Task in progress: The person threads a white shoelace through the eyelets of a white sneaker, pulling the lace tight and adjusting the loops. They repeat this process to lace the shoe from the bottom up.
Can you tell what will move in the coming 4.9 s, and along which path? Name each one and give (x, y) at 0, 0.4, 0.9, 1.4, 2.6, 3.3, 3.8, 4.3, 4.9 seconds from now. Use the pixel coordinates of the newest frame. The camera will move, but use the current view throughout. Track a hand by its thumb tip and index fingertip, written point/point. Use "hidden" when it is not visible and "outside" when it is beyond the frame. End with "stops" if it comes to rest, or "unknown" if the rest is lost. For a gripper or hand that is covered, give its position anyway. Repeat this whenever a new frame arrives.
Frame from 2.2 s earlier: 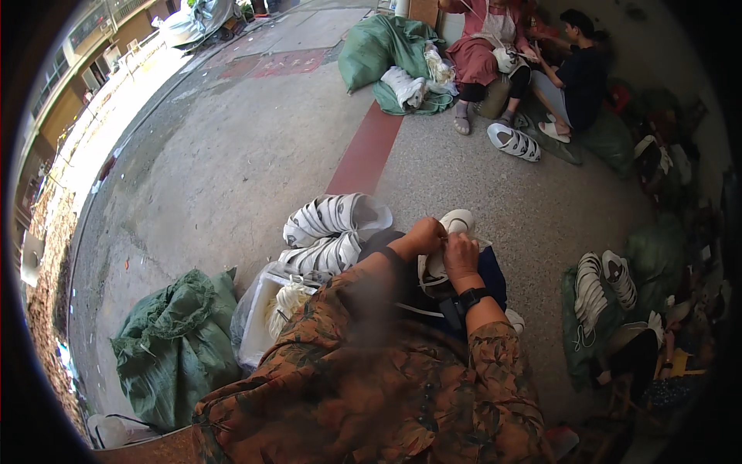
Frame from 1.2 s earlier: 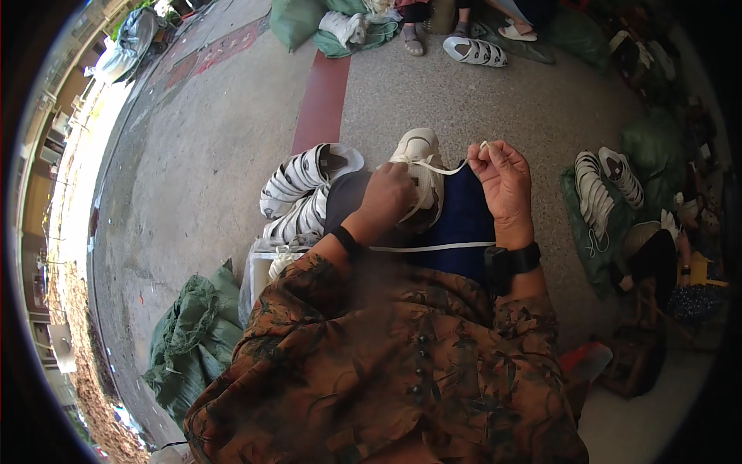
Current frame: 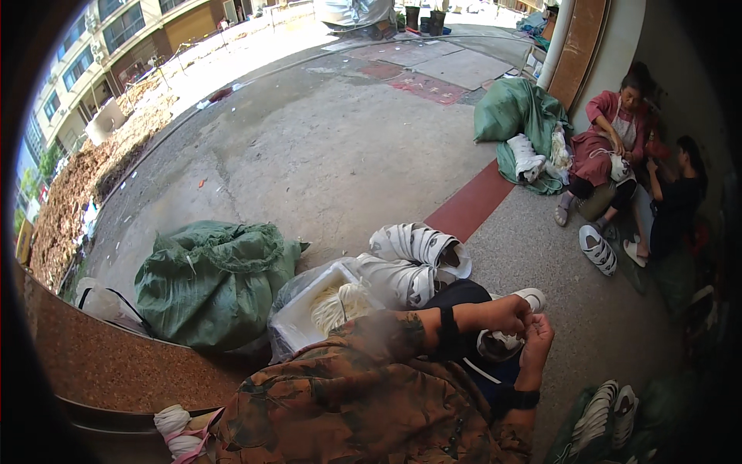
white shoelace: (524, 321) (527, 323) (523, 321) (523, 332) (568, 340) (503, 361) (499, 361) (503, 357) (503, 356)
left hand: (522, 331)/(525, 329) (523, 325)/(525, 321) (521, 321)/(522, 320) (520, 331)/(522, 331) (510, 338)/(517, 333) (511, 362)/(500, 353) stops
right hand: (529, 319)/(528, 320) (528, 324)/(527, 326) (520, 329)/(517, 331) (517, 338)/(514, 340) unknown

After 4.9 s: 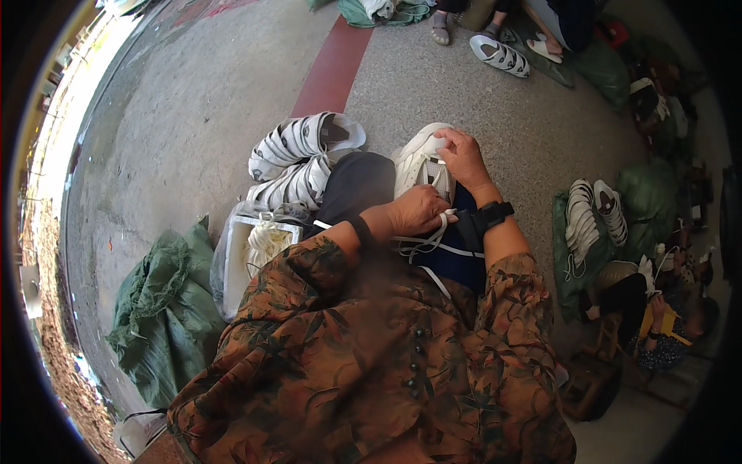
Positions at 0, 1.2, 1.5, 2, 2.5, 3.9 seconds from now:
white shoelace: (439, 218) (442, 191) (452, 228) (446, 203) (430, 166) (431, 165)
left hand: (451, 220)/(433, 217) (461, 238)/(447, 229) (468, 239)/(461, 227) (470, 183)/(469, 195) (223, 162)/(229, 182) (409, 154)/(403, 152)
right hand: (438, 149)/(436, 144) (442, 152)/(437, 150) (454, 180)/(450, 179) (429, 192)/(432, 174) (547, 214)/(544, 225) (442, 177)/(442, 172)

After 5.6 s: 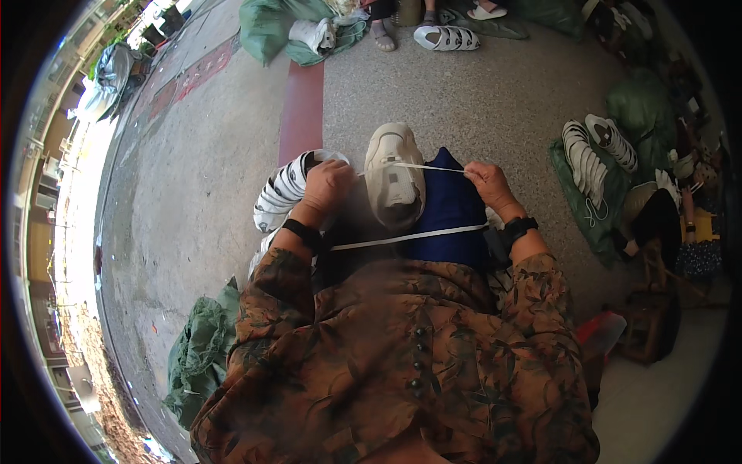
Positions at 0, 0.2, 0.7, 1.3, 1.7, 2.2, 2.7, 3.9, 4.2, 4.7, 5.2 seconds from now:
white shoelace: (397, 164) (396, 164) (394, 163) (399, 160) (397, 163) (396, 161) (394, 162) (387, 164) (412, 161) stops
left hand: (350, 178)/(348, 179) (284, 194)/(284, 196) (218, 270)/(218, 272) (372, 189)/(369, 192) (374, 173)/(374, 176) (376, 167)/(380, 170) (378, 163)/(377, 166) (376, 171)/(374, 173) (396, 161)/(396, 160) (401, 173)/(398, 176) (401, 172)/(399, 174)
right hand: (467, 174)/(467, 172) (520, 178)/(520, 181) (605, 239)/(605, 241) (419, 168)/(423, 170) (414, 156)/(420, 161) (411, 156)/(417, 161) (411, 168)/(414, 165) (397, 163)/(398, 165) (439, 159)/(443, 160) (415, 181)/(417, 180) (416, 184)/(414, 183)

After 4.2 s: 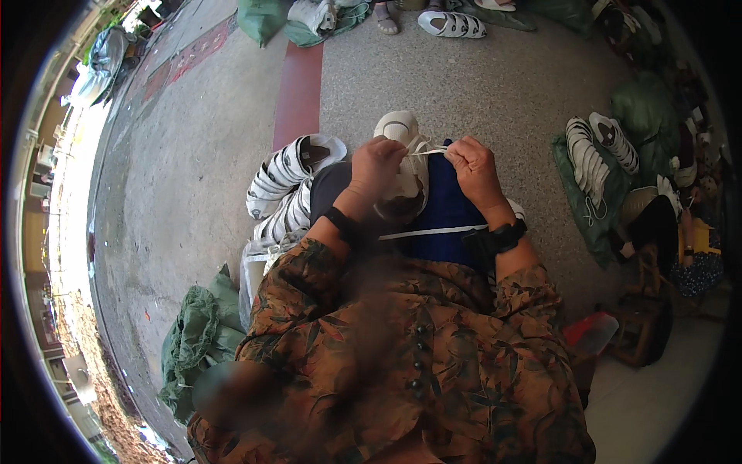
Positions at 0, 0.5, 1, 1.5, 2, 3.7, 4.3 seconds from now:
left hand: (400, 153)/(400, 151) (405, 165)/(401, 168) (404, 163)/(402, 165) (405, 160)/(398, 157) (404, 158)/(399, 159) (395, 166)/(391, 165) (397, 166)/(396, 165)
right hand: (447, 154)/(451, 154) (420, 174)/(421, 174) (420, 177)/(418, 176) (417, 181)/(410, 159) (420, 182)/(417, 163) (418, 148)/(417, 154) (421, 150)/(419, 155)

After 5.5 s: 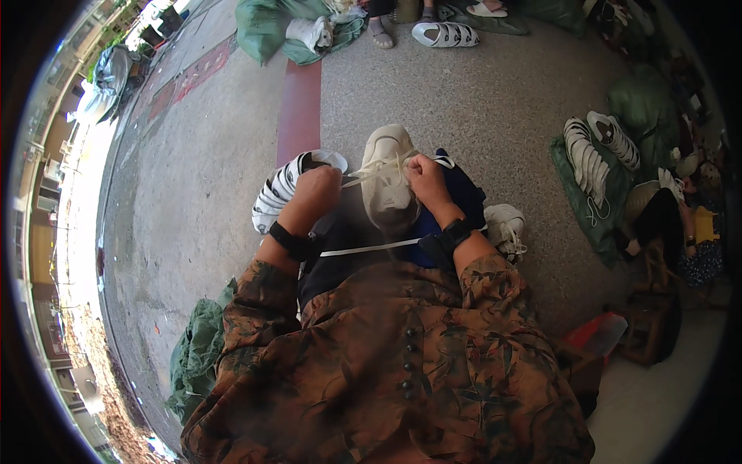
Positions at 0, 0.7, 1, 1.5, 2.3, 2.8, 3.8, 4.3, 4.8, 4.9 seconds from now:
left hand: (342, 186)/(338, 186) (312, 162)/(311, 170) (231, 228)/(233, 231) (375, 169)/(368, 166) (373, 160)/(376, 162) (379, 167)/(382, 171) (382, 182)/(374, 178) (380, 181)/(373, 177) (349, 199)/(344, 195) (363, 197)/(358, 185)
right hand: (402, 169)/(408, 169) (492, 144)/(489, 157) (535, 174)/(535, 176) (407, 170)/(405, 165) (407, 161)/(410, 171) (404, 167)/(413, 177) (435, 172)/(441, 175) (438, 187)/(440, 170) (410, 188)/(415, 172) (411, 184)/(415, 173)

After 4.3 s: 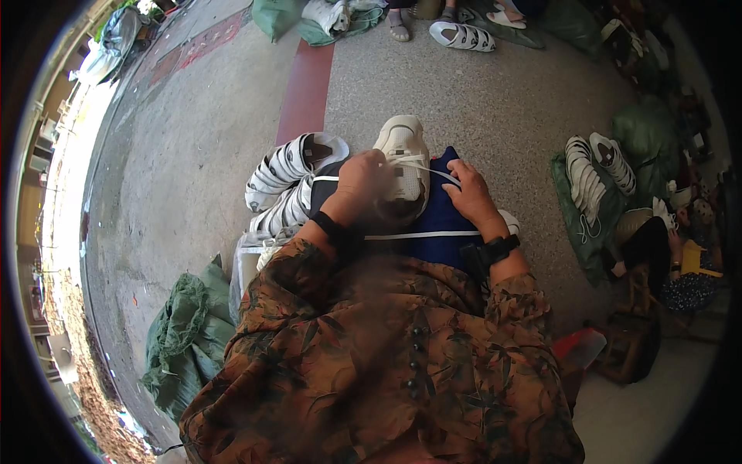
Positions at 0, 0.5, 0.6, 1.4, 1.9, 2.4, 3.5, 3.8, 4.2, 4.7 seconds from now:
white shoelace: (408, 162) (396, 165) (396, 163) (397, 162) (399, 163) (403, 161) (399, 158) (398, 156) (396, 153) (386, 156)
left hand: (389, 170)/(380, 165) (354, 184)/(350, 179) (369, 184)/(365, 171) (258, 187)/(257, 187) (219, 237)/(214, 241) (370, 178)/(369, 184) (383, 156)/(383, 163) (381, 166)/(375, 167) (383, 165)/(380, 165) (383, 174)/(379, 175)
right hand: (445, 184)/(450, 167) (417, 181)/(423, 165) (418, 177)/(424, 167) (536, 177)/(535, 176) (584, 220)/(587, 224) (437, 173)/(443, 178) (418, 171)/(422, 169) (421, 168)/(422, 166) (395, 168)/(395, 168) (389, 168)/(392, 168)

